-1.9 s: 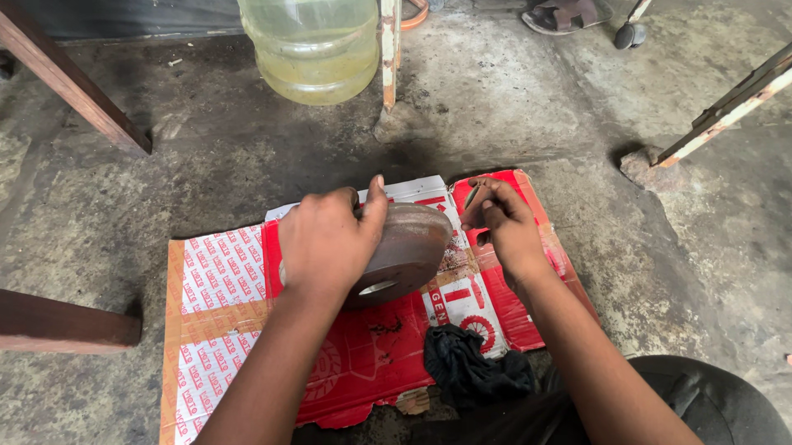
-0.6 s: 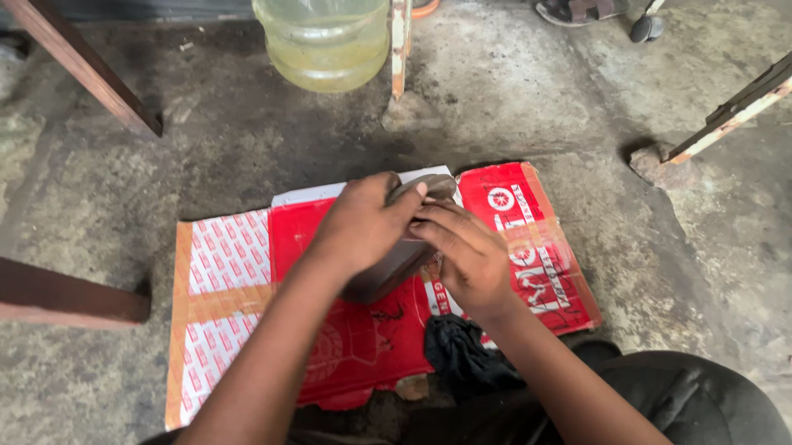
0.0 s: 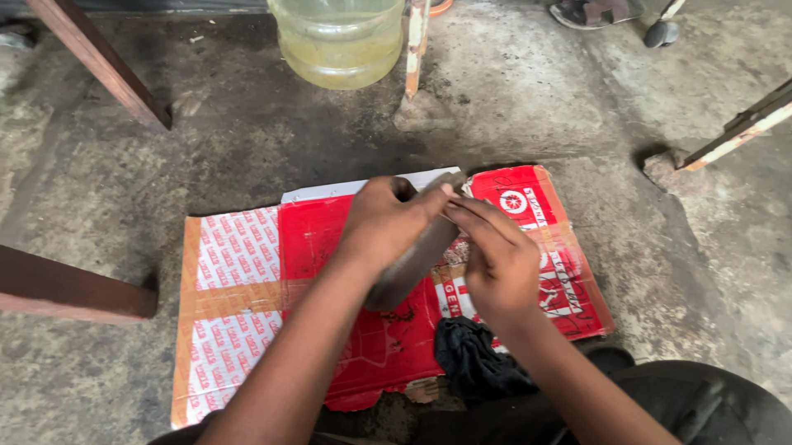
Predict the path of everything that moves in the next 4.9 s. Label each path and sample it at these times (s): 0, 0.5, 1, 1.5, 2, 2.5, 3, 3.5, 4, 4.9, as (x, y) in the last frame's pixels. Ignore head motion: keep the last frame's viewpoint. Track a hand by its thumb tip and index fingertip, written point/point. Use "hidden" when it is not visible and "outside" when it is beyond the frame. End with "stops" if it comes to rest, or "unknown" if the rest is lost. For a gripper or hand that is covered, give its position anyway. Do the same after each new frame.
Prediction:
rusty metal brake drum: (411, 247) (421, 252) (424, 251) (429, 252) (443, 247) (428, 249) (431, 245) (443, 237) (430, 251) (442, 244)
folded piece of sandpaper: (453, 200) (464, 194) (464, 210) (475, 192) (473, 192) (472, 191) (471, 190) (472, 195) (474, 200) (491, 214)
left hand: (446, 190)/(421, 214) (454, 181)/(414, 213) (461, 181)/(420, 210) (458, 184)/(425, 220) (467, 193)/(433, 218) (455, 179)/(423, 211) (457, 177)/(429, 216) (470, 182)/(437, 214) (458, 183)/(425, 216) (476, 198)/(455, 227)
right hand: (480, 238)/(454, 208) (490, 221)/(464, 195) (493, 231)/(468, 209) (499, 222)/(472, 196) (500, 228)/(475, 204) (483, 215)/(471, 201) (490, 220)/(472, 199) (492, 226)/(476, 188) (473, 243)/(464, 199) (474, 219)/(479, 204)

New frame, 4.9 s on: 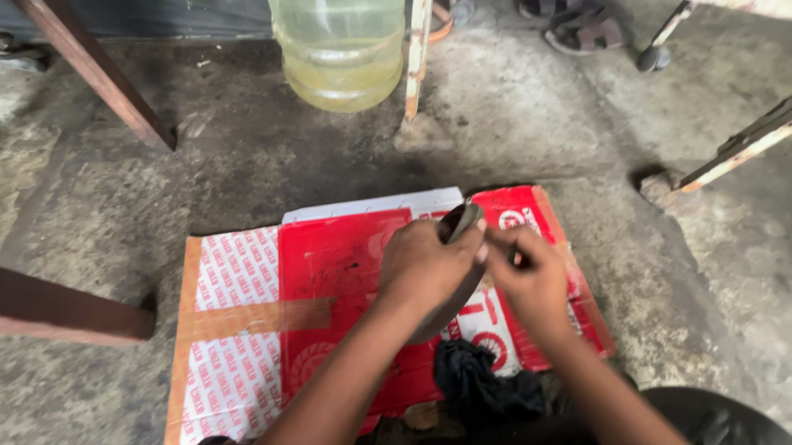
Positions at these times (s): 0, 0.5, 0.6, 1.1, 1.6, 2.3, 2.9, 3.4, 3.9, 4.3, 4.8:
rusty metal brake drum: (450, 274) (442, 283) (445, 284) (437, 276) (418, 282) (422, 282) (422, 281) (409, 279) (407, 282) (420, 276) (374, 276)
folded piece of sandpaper: (497, 242) (486, 223) (487, 237) (488, 253) (467, 262) (472, 256) (485, 236) (466, 258) (507, 232) (487, 254) (486, 239)
left hand: (483, 229)/(462, 256) (462, 218)/(441, 256) (468, 220)/(439, 253) (471, 220)/(446, 243) (454, 210)/(431, 237) (458, 212)/(433, 236) (458, 219)/(431, 248) (445, 216)/(423, 239) (449, 223)/(419, 244) (426, 216)/(393, 249) (401, 218)/(380, 219)
right hand: (481, 248)/(486, 233) (477, 238)/(480, 227) (477, 237)/(478, 224) (474, 256)/(478, 243) (448, 265)/(453, 236) (456, 270)/(459, 250) (468, 254)/(469, 239) (468, 266)/(469, 248) (527, 216)/(502, 226) (523, 237)/(490, 245) (499, 236)/(488, 230)

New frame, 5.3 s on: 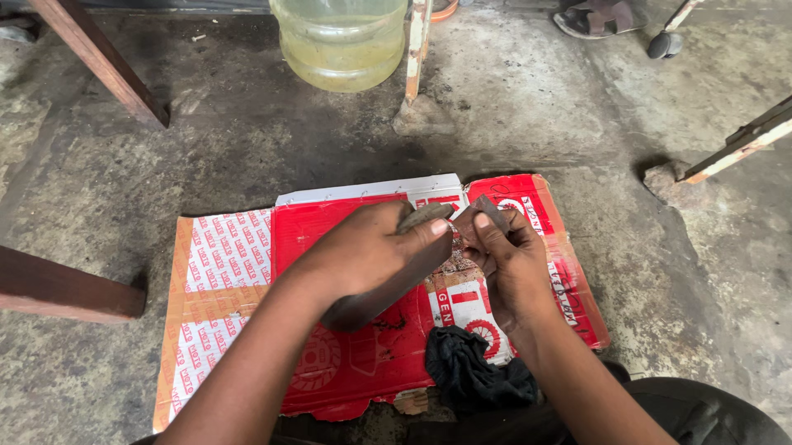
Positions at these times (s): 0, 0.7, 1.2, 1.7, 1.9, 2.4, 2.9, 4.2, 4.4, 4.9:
rusty metal brake drum: (389, 272) (383, 259) (392, 257) (387, 265) (392, 261) (383, 261) (399, 245) (400, 234) (407, 225) (421, 248)
folded piece of sandpaper: (478, 220) (456, 214) (435, 211) (416, 240) (427, 221) (408, 211) (433, 203) (436, 192) (441, 187) (469, 215)
left hand: (446, 225)/(419, 231) (415, 178)/(385, 177) (409, 163)/(382, 202) (439, 189)/(417, 229) (432, 176)/(414, 214) (411, 163)/(407, 196) (406, 177)/(403, 208) (409, 154)/(391, 191) (412, 151)/(392, 177) (440, 178)/(417, 210)
right hand: (484, 219)/(485, 220) (460, 223)/(452, 207) (453, 230)/(447, 205) (427, 266)/(406, 252) (454, 245)/(429, 223) (438, 229)/(410, 205) (458, 244)/(422, 203) (449, 225)/(425, 201) (451, 223)/(429, 200) (465, 251)/(450, 220)

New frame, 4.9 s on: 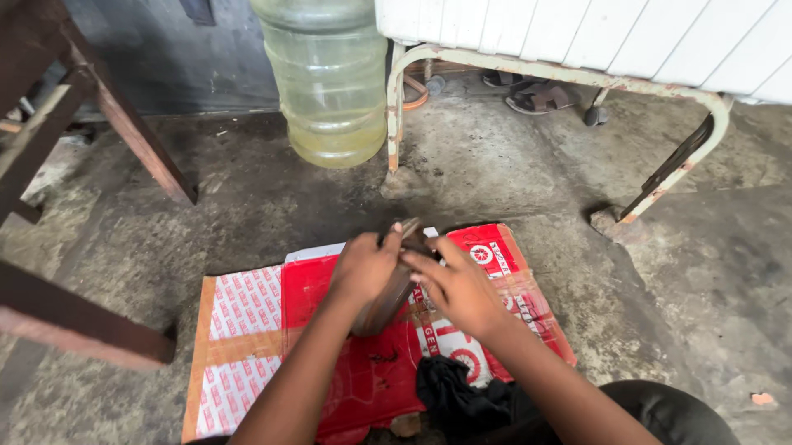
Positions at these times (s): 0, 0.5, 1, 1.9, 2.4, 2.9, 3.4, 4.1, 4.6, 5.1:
folded piece of sandpaper: (418, 252) (424, 227) (423, 239) (408, 255) (409, 253) (419, 233) (404, 271) (409, 256) (412, 262) (414, 252)
left hand: (397, 227)/(386, 254) (404, 212)/(386, 240) (405, 231)/(385, 259) (393, 224)/(377, 250) (393, 224)/(375, 249) (395, 227)/(383, 253) (397, 225)/(378, 249) (396, 225)/(383, 252) (393, 222)/(389, 250) (397, 229)/(387, 257)
right hand: (418, 279)/(404, 257) (428, 239)/(423, 221) (425, 249)/(421, 235) (406, 268)/(402, 249) (406, 271)/(404, 249) (420, 245)/(418, 240) (399, 281)/(401, 272) (407, 273)/(405, 258) (412, 263)/(410, 259) (410, 267)/(408, 254)

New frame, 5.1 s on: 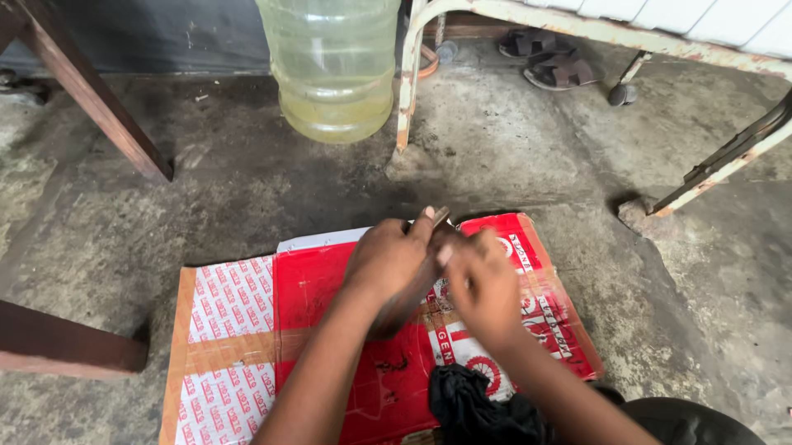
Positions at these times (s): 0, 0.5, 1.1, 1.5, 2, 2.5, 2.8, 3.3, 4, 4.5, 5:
rusty metal brake drum: (406, 279) (421, 277) (408, 274) (398, 260) (430, 263) (425, 269) (424, 268) (413, 269) (410, 269) (408, 274) (400, 268)
folded piece of sandpaper: (450, 240) (466, 242) (439, 256) (434, 231) (475, 217) (467, 216) (465, 214) (457, 224) (449, 235) (453, 240) (439, 240)
left hand: (428, 211)/(410, 242) (441, 214)/(419, 239) (419, 205)/(410, 236) (409, 203)/(419, 227) (442, 234)/(410, 261) (448, 217)/(414, 252) (446, 221)/(410, 246) (435, 205)/(407, 241) (430, 202)/(407, 237) (426, 206)/(403, 244) (413, 195)/(393, 234)
right hand: (445, 258)/(442, 242) (460, 248)/(457, 240) (431, 276)/(423, 261) (428, 259)/(419, 241) (469, 232)/(463, 221) (465, 226)/(460, 217) (466, 224)/(462, 215) (459, 235)/(450, 225) (452, 248)/(444, 234) (447, 258)/(442, 240) (432, 264)/(426, 245)

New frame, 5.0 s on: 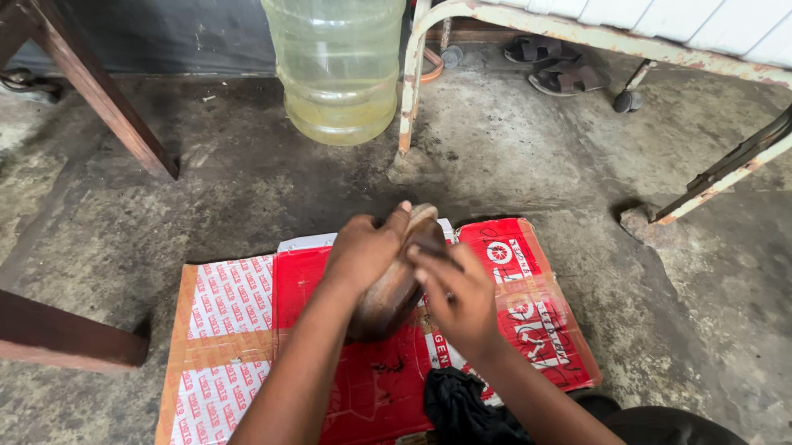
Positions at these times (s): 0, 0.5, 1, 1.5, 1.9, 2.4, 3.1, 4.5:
folded piece of sandpaper: (431, 250) (441, 233) (440, 230) (447, 235) (444, 244) (432, 250) (454, 236) (456, 235)
left hand: (406, 205)/(387, 243) (401, 203)/(381, 238) (405, 207)/(382, 242) (409, 209)/(393, 245) (414, 206)/(398, 244) (414, 213)/(400, 244) (418, 215)/(399, 247) (418, 219)/(395, 250)
right hand: (424, 273)/(418, 255) (442, 252)/(438, 233) (445, 246)/(436, 237) (449, 252)/(446, 238) (442, 256)/(440, 249) (427, 275)/(423, 257) (459, 232)/(448, 241) (464, 238)/(458, 251)

